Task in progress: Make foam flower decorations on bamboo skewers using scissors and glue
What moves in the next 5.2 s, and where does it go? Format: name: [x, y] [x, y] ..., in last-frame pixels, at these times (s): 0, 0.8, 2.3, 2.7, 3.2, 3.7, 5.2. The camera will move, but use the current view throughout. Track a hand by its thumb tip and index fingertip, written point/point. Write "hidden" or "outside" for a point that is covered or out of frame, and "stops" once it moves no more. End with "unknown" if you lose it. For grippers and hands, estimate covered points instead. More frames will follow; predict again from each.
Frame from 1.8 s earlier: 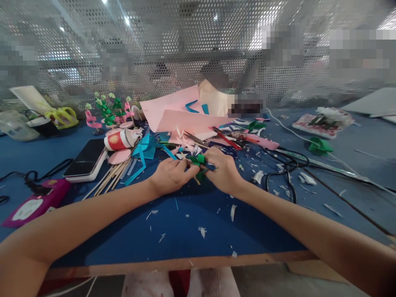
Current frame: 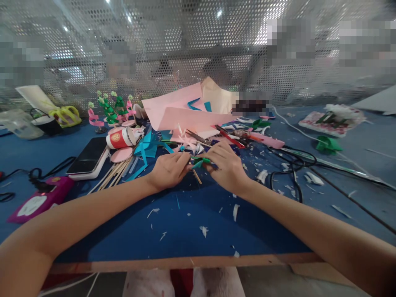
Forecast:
green looped foam strip bow: [200, 161] [204, 171] [206, 159] [201, 166] [201, 168] [200, 167] [202, 165]
left hand: [194, 166]/[186, 166] [197, 171]/[189, 175] [190, 166]/[192, 165] [197, 172]/[192, 168] [195, 170]/[190, 175] stops
right hand: [204, 158]/[197, 163] [206, 169]/[214, 176] [207, 156]/[206, 160] [205, 161]/[202, 168] [203, 168]/[209, 174] [201, 165]/[205, 172] [203, 163]/[210, 172]

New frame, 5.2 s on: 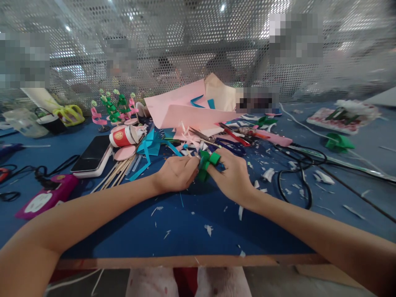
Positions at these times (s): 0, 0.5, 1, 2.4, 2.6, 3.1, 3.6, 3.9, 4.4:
left hand: [198, 167]/[196, 171] [197, 164]/[193, 169] [201, 168]/[196, 167] [193, 160]/[193, 161] [193, 161]/[192, 165] [204, 169]/[196, 169] [199, 164]/[200, 166] [200, 166]/[195, 173] [198, 162]/[195, 168]
right hand: [208, 161]/[216, 170] [207, 159]/[213, 167] [210, 160]/[214, 169] [209, 157]/[214, 167] [209, 159]/[211, 168] [212, 163]/[215, 169] [209, 164]/[214, 169] [204, 167]/[213, 173] [203, 169]/[212, 175]

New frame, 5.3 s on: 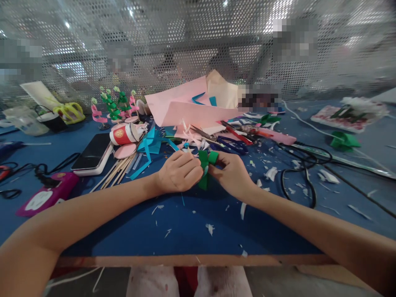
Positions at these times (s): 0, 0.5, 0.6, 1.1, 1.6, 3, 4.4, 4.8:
green looped foam strip bow: [205, 165] [209, 159] [209, 158] [209, 160] [208, 164] [206, 169] stops
left hand: [200, 170]/[195, 177] [197, 171]/[193, 179] [198, 172]/[194, 179] [201, 168]/[198, 158] [206, 175]/[196, 166] [203, 176]/[196, 173] [206, 174]/[207, 164] [204, 174]/[199, 166]
right hand: [203, 166]/[206, 170] [207, 159]/[212, 164] [207, 157]/[212, 162] [211, 160]/[212, 165] [209, 164]/[211, 171] [197, 170]/[200, 174] [197, 171]/[203, 175] [194, 172]/[200, 174]

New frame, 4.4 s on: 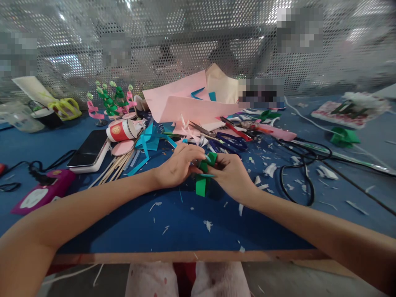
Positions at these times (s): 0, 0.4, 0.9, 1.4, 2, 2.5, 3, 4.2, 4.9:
left hand: [204, 170]/[205, 160] [202, 171]/[197, 162] [204, 173]/[204, 162] [202, 172]/[197, 162] [205, 174]/[207, 155] [202, 174]/[196, 163] [205, 176]/[203, 163] [199, 171]/[195, 158] [203, 161]/[193, 162]
right hand: [195, 167]/[201, 171] [191, 168]/[198, 171] [193, 169]/[199, 172] [190, 170]/[199, 171] [194, 168]/[200, 174] [191, 169]/[200, 173] [193, 170]/[201, 176] [196, 162]/[199, 167] [207, 157]/[213, 165]

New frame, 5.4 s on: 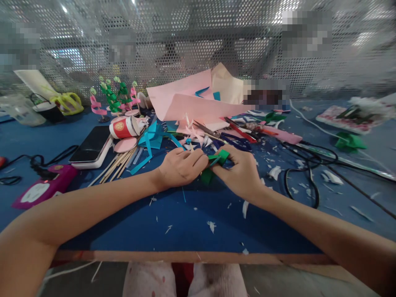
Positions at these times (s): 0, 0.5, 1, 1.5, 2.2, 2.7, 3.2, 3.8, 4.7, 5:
left hand: [206, 161]/[200, 164] [207, 164]/[202, 169] [208, 168]/[200, 173] [210, 169]/[200, 162] [212, 173]/[199, 167] [212, 169]/[204, 162] [207, 169]/[201, 160] [210, 169]/[205, 161] [210, 169]/[216, 156] [204, 167]/[213, 153]
right hand: [214, 163]/[221, 168] [204, 165]/[217, 172] [207, 167]/[212, 171] [211, 161]/[222, 168] [202, 167]/[210, 170] [202, 167]/[218, 173] [201, 165]/[215, 172] [205, 164]/[217, 170] [201, 168]/[209, 172] [204, 161]/[210, 165]

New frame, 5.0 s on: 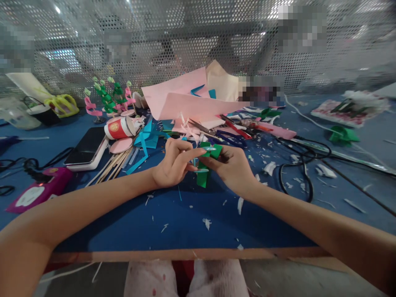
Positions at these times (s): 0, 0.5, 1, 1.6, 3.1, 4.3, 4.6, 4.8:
green looped foam strip bow: [206, 161] [206, 151] [208, 157] [210, 157] [207, 163] [209, 156] [208, 160] [208, 161]
left hand: [196, 165]/[204, 151] [192, 144]/[185, 149] [206, 168]/[195, 158] [208, 174]/[194, 164] [211, 182]/[194, 165] [207, 167]/[196, 160] [211, 179]/[195, 167] [212, 179]/[195, 170]
right hand: [197, 159]/[203, 163] [208, 147]/[209, 150] [211, 148]/[203, 150] [205, 151]/[201, 142] [201, 158]/[198, 157] [213, 150]/[197, 139] [212, 150]/[195, 144] [210, 152]/[192, 148]

